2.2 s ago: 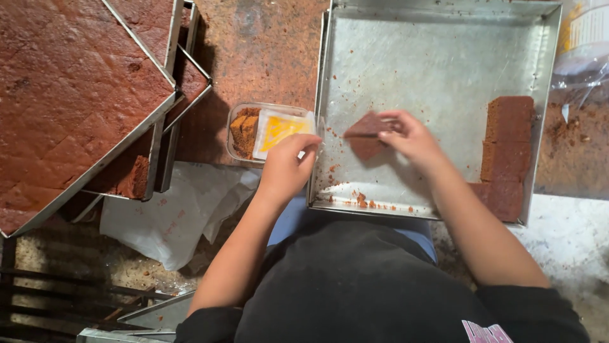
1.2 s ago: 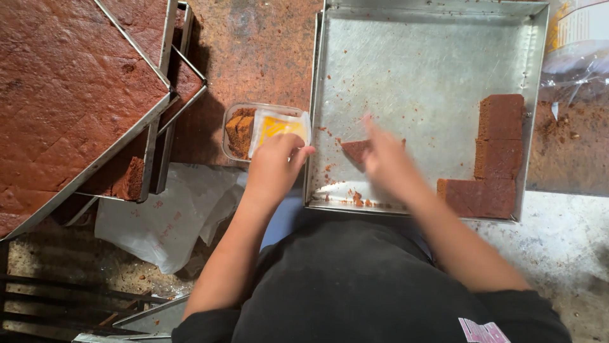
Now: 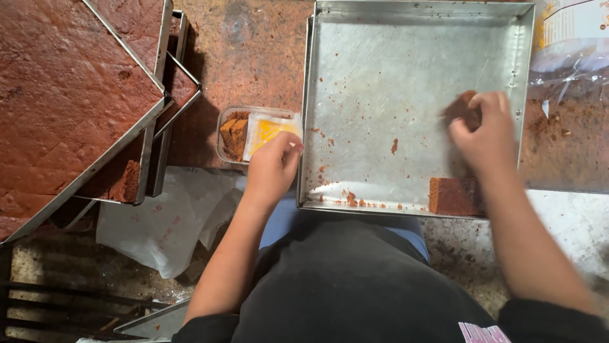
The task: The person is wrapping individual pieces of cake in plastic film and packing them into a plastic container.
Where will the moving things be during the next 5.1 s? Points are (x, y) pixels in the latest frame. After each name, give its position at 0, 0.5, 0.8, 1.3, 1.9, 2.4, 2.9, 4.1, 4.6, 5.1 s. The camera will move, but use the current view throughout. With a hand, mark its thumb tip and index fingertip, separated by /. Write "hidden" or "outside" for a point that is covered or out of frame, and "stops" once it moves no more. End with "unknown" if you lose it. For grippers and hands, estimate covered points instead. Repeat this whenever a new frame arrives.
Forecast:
triangular cake slice: (463, 109) (334, 157) (374, 154) hidden hidden hidden hidden hidden hidden hidden
triangular cake slice: hidden (391, 159) (383, 165) (371, 174) hidden hidden hidden hidden hidden hidden
triangular cake slice: (449, 195) (449, 195) (449, 195) (449, 195) (443, 191) (439, 189) (428, 139) hidden hidden hidden
triangular cake slice: hidden hidden hidden hidden hidden hidden (410, 165) (408, 179) (329, 146) hidden
triangular cake slice: (490, 156) (490, 156) (490, 156) (490, 156) (490, 156) (490, 156) (490, 156) (490, 156) (490, 156) (478, 150)
clear plastic wrapper: (288, 130) (332, 161) (374, 150) hidden hidden hidden hidden hidden hidden hidden
clear plastic wrapper: hidden hidden hidden (287, 129) (395, 99) hidden hidden hidden hidden hidden
left hand: (297, 150)/(298, 149) (325, 166)/(337, 133) (319, 170)/(331, 145) (295, 153)/(297, 144) (313, 154)/(318, 138) (303, 158)/(307, 161) (297, 156)/(315, 141) (299, 148)/(300, 150) (343, 182)/(367, 150) (301, 158)/(290, 157)
right hand: (460, 121)/(468, 111) (354, 179)/(333, 154) (388, 151)/(381, 133) (369, 185)/(367, 157) (417, 153)/(410, 106) (429, 203)/(448, 194) (431, 153)/(435, 145) (398, 202)/(402, 165) (362, 169)/(357, 159) (460, 158)/(486, 151)

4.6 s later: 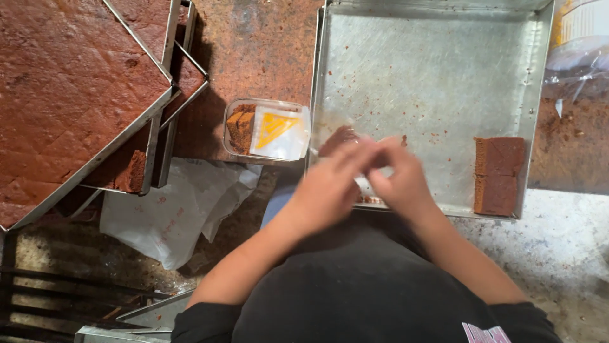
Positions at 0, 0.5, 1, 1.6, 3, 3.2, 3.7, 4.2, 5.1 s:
triangular cake slice: (500, 156) (489, 149) (405, 131) hidden hidden hidden hidden hidden hidden
triangular cake slice: (496, 194) (496, 194) (496, 194) hidden (445, 169) (425, 138) hidden hidden hidden
triangular cake slice: hidden hidden hidden hidden hidden (386, 168) (376, 163) (363, 140) hidden
clear plastic wrapper: hidden hidden hidden hidden hidden hidden (293, 128) (365, 160) hidden
left hand: (352, 179)/(378, 146) (309, 153)/(298, 151) (324, 167)/(336, 139) (296, 154)/(301, 148) (302, 144)/(291, 152) (286, 137)/(285, 145) (298, 134)/(290, 135) (361, 201)/(385, 191) (339, 169)/(352, 137)
right hand: (371, 165)/(366, 156) (470, 157)/(497, 150) (418, 155)/(418, 142) (504, 120)/(504, 111) (449, 176)/(457, 168) (431, 150)/(440, 140) (381, 177)/(384, 161) (387, 164)/(376, 135) (353, 177)/(348, 156)

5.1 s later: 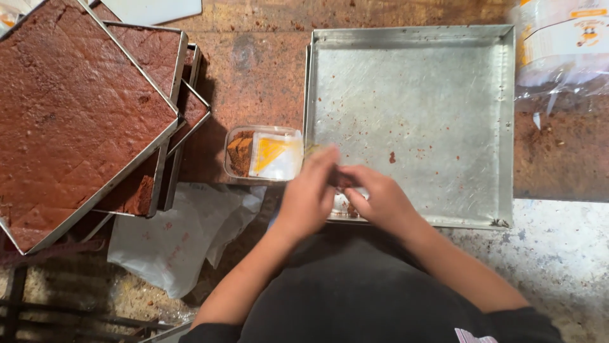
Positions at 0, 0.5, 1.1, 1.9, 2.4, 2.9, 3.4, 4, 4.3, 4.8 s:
empty square metal baking trays: (409, 126) (405, 134) (413, 122) (25, 123) (19, 127) (31, 119) hidden hidden hidden hidden
metal tray of scored chocolate cake: (55, 122) (55, 122) (55, 122) (55, 122) (55, 122) (55, 122) (55, 122) (68, 126) (82, 130) (76, 128)
left hand: (328, 184)/(338, 154) (305, 219)/(294, 220) (307, 196)/(312, 167) (38, 240)/(34, 245) (61, 234)/(5, 237) (57, 221)/(7, 227) unknown
right hand: (343, 191)/(336, 172) outside (570, 215)/(594, 208) (507, 178)/(515, 168) (507, 181)/(515, 170) (507, 180)/(515, 170) (509, 180)/(517, 169) (455, 155)/(463, 146) (314, 173)/(308, 168) (376, 182)/(369, 178)

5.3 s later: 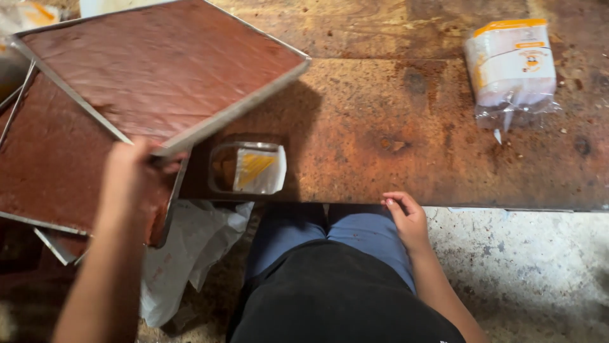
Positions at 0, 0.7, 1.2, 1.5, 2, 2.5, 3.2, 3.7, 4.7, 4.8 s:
metal tray of scored chocolate cake: (164, 69) (385, 126) (382, 130) (376, 147) stops
left hand: (157, 143)/(158, 143) (312, 178)/(267, 126) (288, 255)/(299, 240) (292, 215)/(275, 221) (282, 227)/(263, 228) (278, 182)/(271, 168) (293, 184)/(303, 159) (282, 186)/(286, 178) (286, 187)/(290, 182) (290, 180)/(285, 182)
right hand: (390, 200)/(385, 196) (387, 215)/(393, 206) (347, 219)/(360, 211) (345, 215)/(359, 214) (331, 243)/(327, 230) (304, 239)/(297, 225) (320, 189)/(324, 170) (337, 164)/(334, 143) (320, 185)/(308, 147) (310, 206)/(298, 164)

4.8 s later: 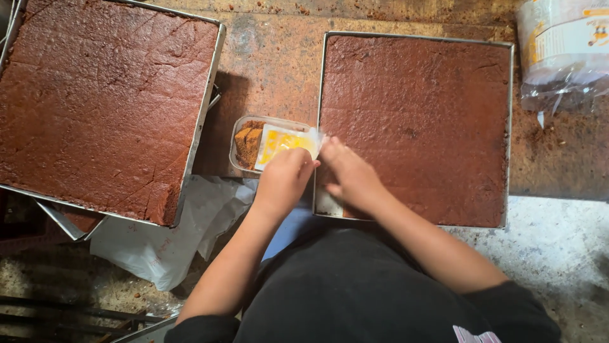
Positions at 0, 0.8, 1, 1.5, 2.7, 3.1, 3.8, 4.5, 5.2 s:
triangular cake slice: hidden hidden (336, 162) (332, 140) hidden hidden hidden hidden hidden
triangular cake slice: hidden hidden hidden hidden (335, 157) (352, 154) (396, 71) hidden hidden
clear plastic wrapper: (306, 143) (357, 165) hidden hidden hidden hidden hidden hidden hidden
clear plastic wrapper: hidden hidden hidden hidden hidden (313, 142) (397, 66) hidden hidden
left hand: (314, 162)/(308, 163) (329, 176)/(338, 167) (310, 173)/(311, 164) (314, 165)/(325, 145) (321, 161)/(336, 133) (329, 180)/(341, 154) (320, 169)/(324, 157) (320, 160)/(336, 132) (309, 167)/(313, 159)
right hand: (331, 189)/(323, 144) (378, 156)/(358, 139) (354, 145)/(347, 105) (336, 161)/(334, 136) (347, 175)/(337, 153) (357, 166)/(357, 161) (393, 112)/(384, 93) (341, 172)/(334, 160) (345, 92)/(350, 79)

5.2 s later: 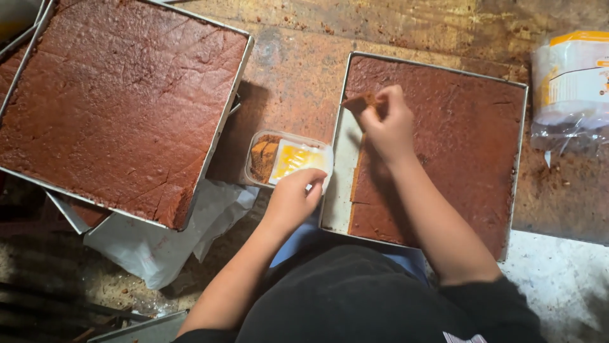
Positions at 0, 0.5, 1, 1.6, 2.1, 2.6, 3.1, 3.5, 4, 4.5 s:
triangular cake slice: (360, 103) (377, 138) hidden hidden hidden hidden hidden hidden hidden hidden
triangular cake slice: hidden hidden hidden (364, 66) (390, 67) (370, 129) hidden hidden hidden hidden
triangular cake slice: hidden hidden hidden hidden (370, 96) (396, 105) (421, 115) (368, 180) hidden hidden
clear plastic wrapper: (316, 164) (374, 145) hidden hidden hidden hidden hidden hidden hidden hidden
clear plastic wrapper: hidden hidden hidden hidden (318, 166) (374, 147) hidden hidden hidden hidden
left hand: (322, 182)/(327, 175) (346, 182)/(362, 166) (317, 177)/(325, 166) (322, 187)/(323, 180) (316, 180)/(321, 174) (356, 183)/(372, 167) (322, 182)/(326, 177) (348, 196)/(364, 167) (325, 183)/(320, 182) (329, 196)/(341, 169)
right hand: (364, 113)/(370, 101) (381, 126)/(372, 98) (365, 118)/(372, 81) (413, 66)/(444, 15) (390, 75)/(387, 57) (385, 149)/(378, 119) (410, 126)/(409, 107) (362, 189)/(357, 169) (343, 237)/(349, 218) (393, 199)/(399, 181)

